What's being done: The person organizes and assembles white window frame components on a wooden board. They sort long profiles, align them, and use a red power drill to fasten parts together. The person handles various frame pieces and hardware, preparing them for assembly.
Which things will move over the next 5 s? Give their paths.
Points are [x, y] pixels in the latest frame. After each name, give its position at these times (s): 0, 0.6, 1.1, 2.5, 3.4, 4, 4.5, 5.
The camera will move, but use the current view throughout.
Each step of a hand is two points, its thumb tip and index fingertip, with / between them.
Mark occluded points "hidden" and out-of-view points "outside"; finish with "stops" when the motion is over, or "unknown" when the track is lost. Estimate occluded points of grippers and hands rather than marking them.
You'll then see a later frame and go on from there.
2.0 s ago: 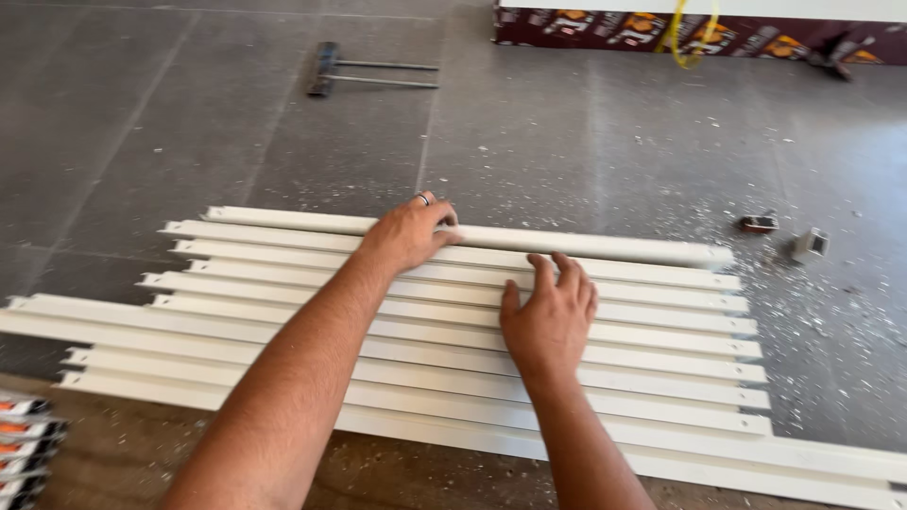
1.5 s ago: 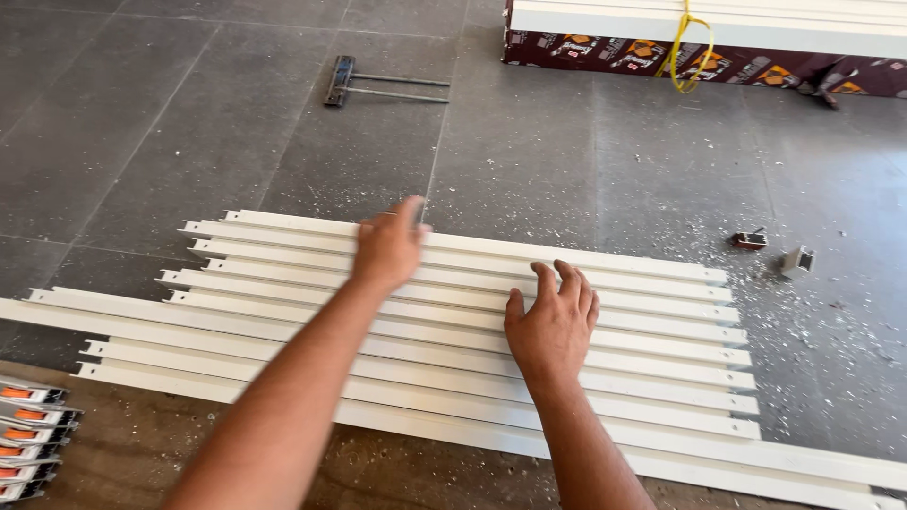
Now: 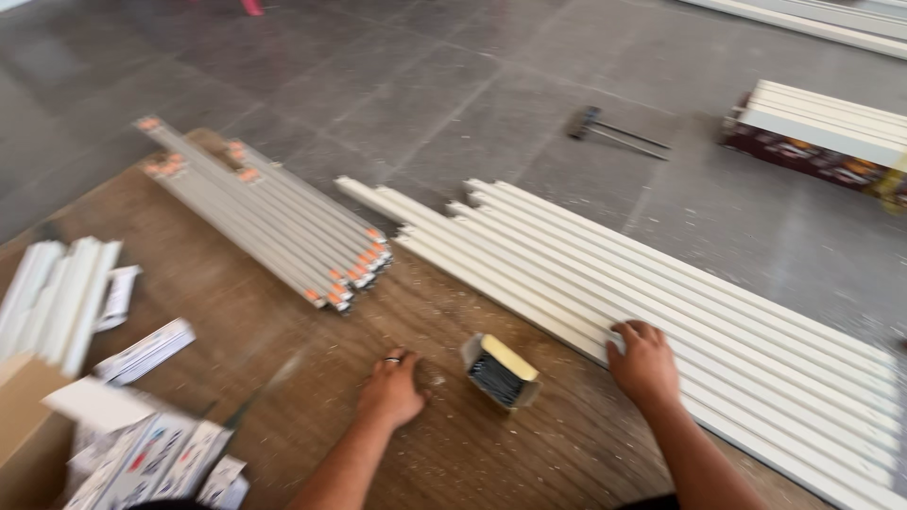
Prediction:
pair of medium white profiles with orange rollers: [234, 238] [234, 238] [234, 238] [223, 263] [237, 258] [236, 264] [190, 290] [196, 293]
left hand: [428, 396]/[414, 352] [359, 371]/[347, 343] [279, 325]/[266, 319] [285, 323]/[258, 319] [296, 323]/[277, 300] [276, 312]/[259, 316] [252, 324]/[206, 337] [245, 322]/[197, 337]
right hand: [607, 342]/[615, 330] [556, 301]/[555, 281] [303, 330]/[306, 314] [290, 337]/[286, 331] [291, 324]/[309, 302] [292, 344]/[302, 331] [259, 367]/[267, 352] [317, 301]/[337, 284]

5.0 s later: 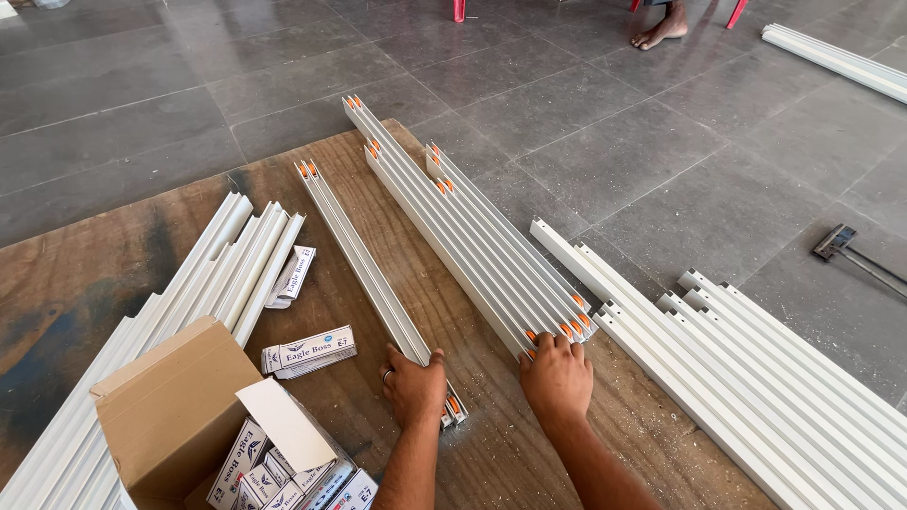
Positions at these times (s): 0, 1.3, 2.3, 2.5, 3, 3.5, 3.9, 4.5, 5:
pair of medium white profiles with orange rollers: [452, 252] [409, 255] stops
right hand: [522, 359]/[545, 346] [470, 363]/[493, 357] [538, 342]/[557, 327] [530, 352]/[543, 337] [526, 338]/[541, 332] [582, 300]/[590, 293] [583, 280]/[588, 270] [568, 273]/[580, 267] [566, 275]/[571, 264]

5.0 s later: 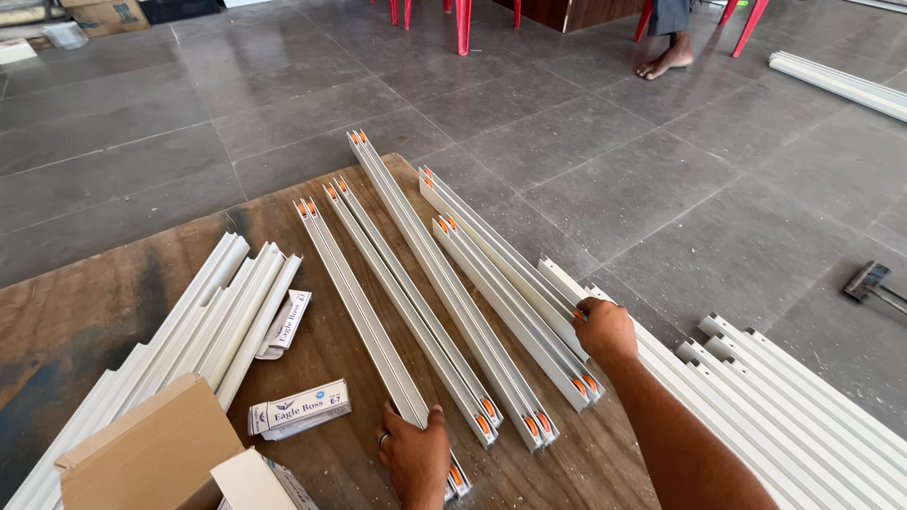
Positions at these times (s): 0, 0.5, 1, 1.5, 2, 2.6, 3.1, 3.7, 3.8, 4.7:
right hand: [576, 320]/[581, 308] [582, 295]/[584, 290] [590, 304]/[595, 299] [499, 391]/[516, 361] [511, 384]/[520, 359] [513, 384]/[524, 359] [509, 385]/[524, 359] [508, 421]/[525, 378] [521, 428]/[534, 382] [505, 440]/[507, 389]

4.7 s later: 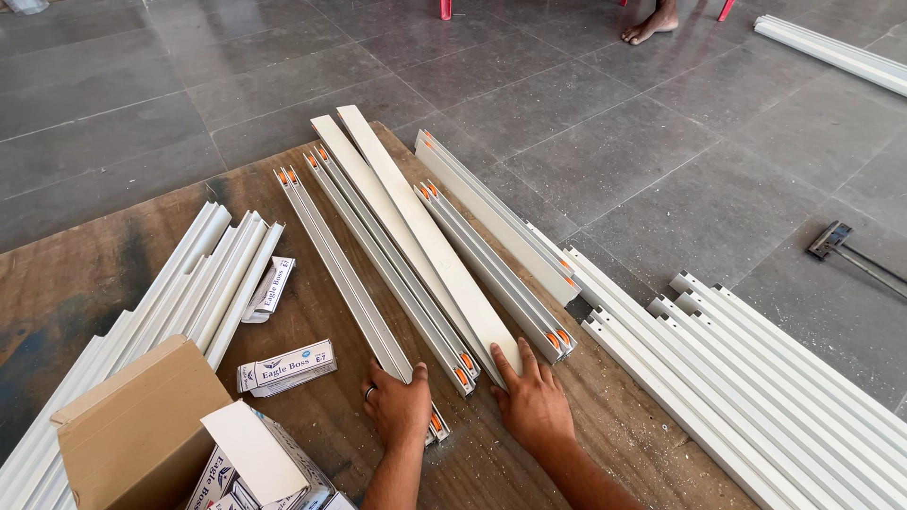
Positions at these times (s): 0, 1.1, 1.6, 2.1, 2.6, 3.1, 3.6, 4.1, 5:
pair of medium white profiles with orange rollers: [357, 293] [353, 312] [354, 310] [350, 307] [342, 306] [338, 301] [331, 302] [333, 307] [344, 310]
pair of medium white profiles with orange rollers: [390, 265] [396, 278] [393, 279] [393, 275] [393, 275] [393, 275] [394, 277] [390, 285] [396, 292]
left hand: [422, 366]/[367, 361] [398, 380]/[347, 378] [399, 381]/[347, 380] [384, 388]/[350, 376] [378, 377]/[356, 363] [407, 402]/[363, 359] [398, 405]/[362, 367] [405, 401]/[358, 368] [398, 372]/[340, 366]
right hand: [492, 387]/[493, 342] [453, 392]/[466, 349] [448, 397]/[450, 366] [403, 472]/[405, 402] [418, 442]/[411, 399] [428, 421]/[425, 411] [451, 387]/[472, 347] [447, 387]/[457, 378] [525, 335]/[558, 302]

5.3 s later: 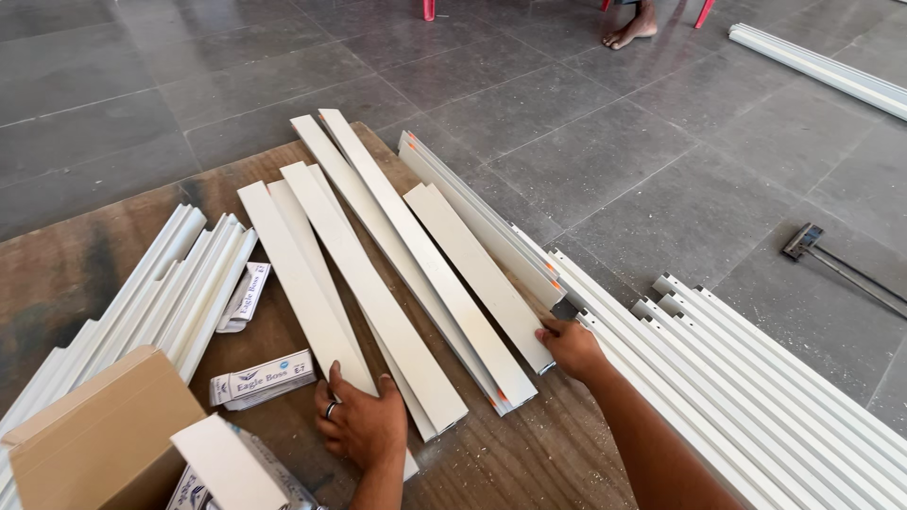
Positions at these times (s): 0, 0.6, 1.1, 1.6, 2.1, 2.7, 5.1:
long white frame profile: [836, 387] [836, 387] [836, 387] outside outside [883, 342] outside
pair of medium white profiles with orange rollers: [320, 315] [298, 339] stops
left hand: [386, 379]/[329, 367] [447, 393]/[421, 349] [503, 456]/[505, 400] [611, 445]/[605, 398] [626, 443]/[620, 394] outside/[702, 448] outside
right hand: [537, 330]/[544, 321] [607, 396]/[612, 374] outside outside outside [896, 305]/[850, 279] outside

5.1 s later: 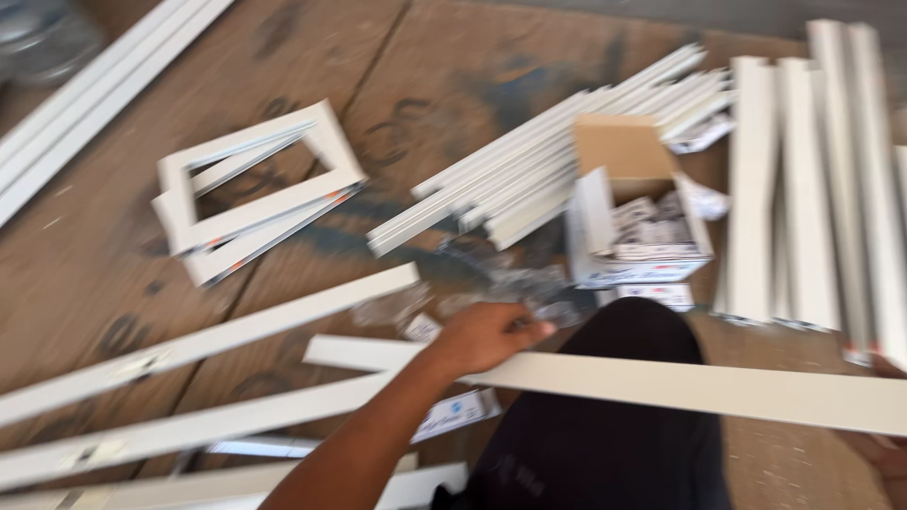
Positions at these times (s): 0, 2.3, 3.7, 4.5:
long white frame profile: [638, 382] [766, 397] stops
open Eagle Boss cardboard box: [635, 210] [134, 289] hidden hidden
bunch of thin white channel strips: [567, 181] [567, 181] [622, 174] [628, 169]
left hand: [549, 332]/[533, 329] [170, 280]/[132, 294] [538, 226]/[534, 215] [557, 245]/[553, 209]
right hand: outside [827, 285]/[860, 254] [649, 311]/[669, 296] [639, 315]/[664, 299]

